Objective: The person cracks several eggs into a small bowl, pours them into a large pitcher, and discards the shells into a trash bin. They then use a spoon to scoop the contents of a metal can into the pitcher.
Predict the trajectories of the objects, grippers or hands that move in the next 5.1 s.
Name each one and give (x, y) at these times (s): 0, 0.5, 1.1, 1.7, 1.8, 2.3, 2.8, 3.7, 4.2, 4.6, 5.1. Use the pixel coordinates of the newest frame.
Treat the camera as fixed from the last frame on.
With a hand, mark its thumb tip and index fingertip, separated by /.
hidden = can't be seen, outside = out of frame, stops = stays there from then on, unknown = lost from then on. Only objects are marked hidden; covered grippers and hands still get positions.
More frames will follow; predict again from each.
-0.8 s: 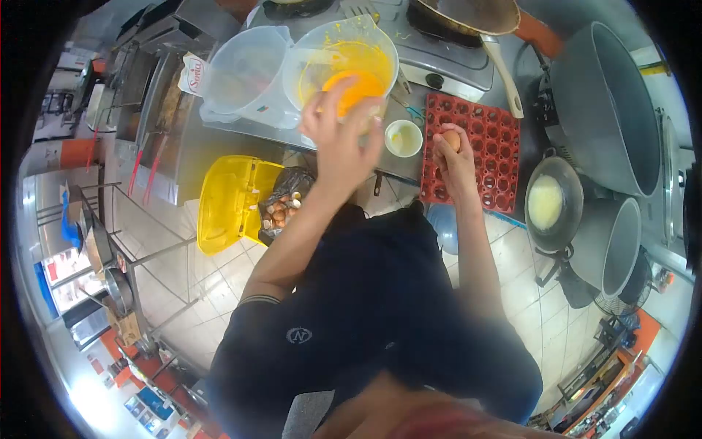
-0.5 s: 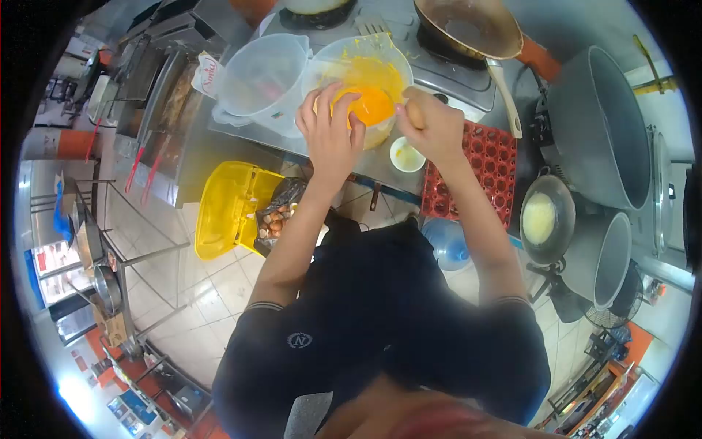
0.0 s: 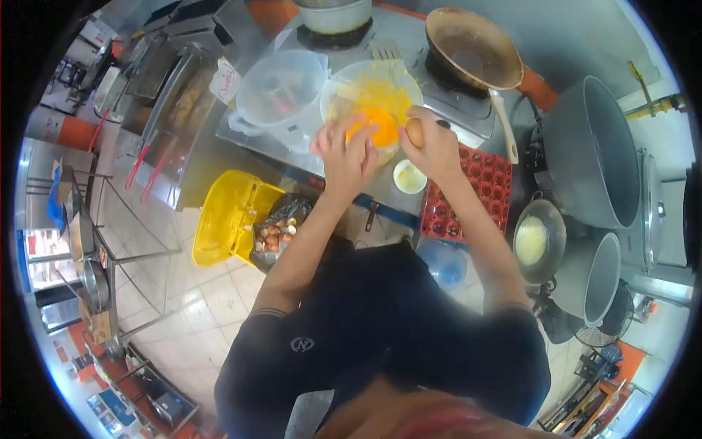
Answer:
brown egg: (416, 132) (422, 167) (414, 171) hidden hidden hidden hidden hidden hidden hidden hidden
small white bowl: (410, 177) (410, 177) (410, 177) (410, 177) (410, 177) (410, 177) (410, 177) (410, 177) (410, 177) (407, 175) (450, 148)
left hand: (371, 148)/(375, 129) (416, 176)/(416, 156) (403, 174)/(403, 157) (381, 188)/(387, 166) (355, 171)/(358, 154) (350, 139)/(338, 117) (358, 144)/(340, 116) (356, 143)/(344, 118) (356, 143)/(346, 119) (352, 148)/(322, 133) (352, 150)/(325, 138)
right hand: (403, 129)/(414, 117) (422, 168)/(415, 167) (414, 180)/(414, 161) (352, 203)/(343, 195) (382, 180)/(382, 175) (438, 133)/(444, 138) (428, 130)/(428, 112) (442, 130)/(445, 143) (444, 136)/(445, 136) (405, 186)/(415, 154) (438, 170)/(454, 128)

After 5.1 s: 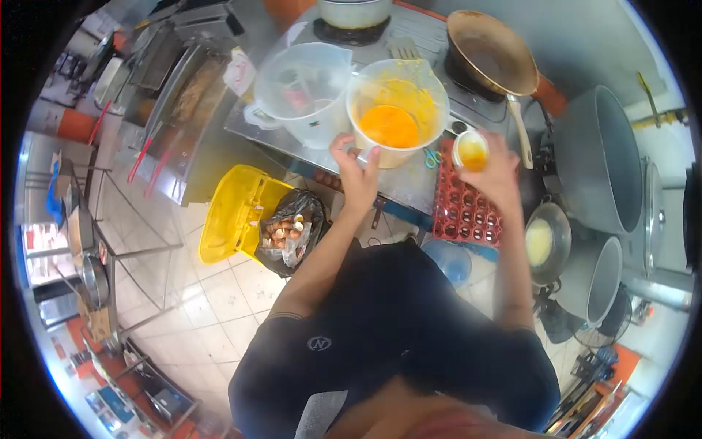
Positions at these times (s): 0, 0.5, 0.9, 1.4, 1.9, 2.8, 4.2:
small white bowl: (472, 151) (429, 81) (470, 88) (418, 178) stops
open metal can: hidden hidden hidden (287, 86) (288, 71) (340, 52) (350, 71)
black-handled spoon: hidden hidden hidden (275, 81) (275, 71) (347, 83) (458, 106)
left hand: (377, 149)/(349, 136) (379, 150)/(352, 137) (286, 175)/(271, 166) (288, 108)/(279, 86) (297, 78)/(287, 68) (345, 77)/(332, 22) (348, 96)/(341, 49)
right hand: (460, 172)/(477, 131) (434, 95)/(419, 60) (455, 104)/(474, 64) (410, 194)/(432, 166) (451, 223)/(479, 205) (330, 100)/(343, 63) (478, 127)/(469, 118)

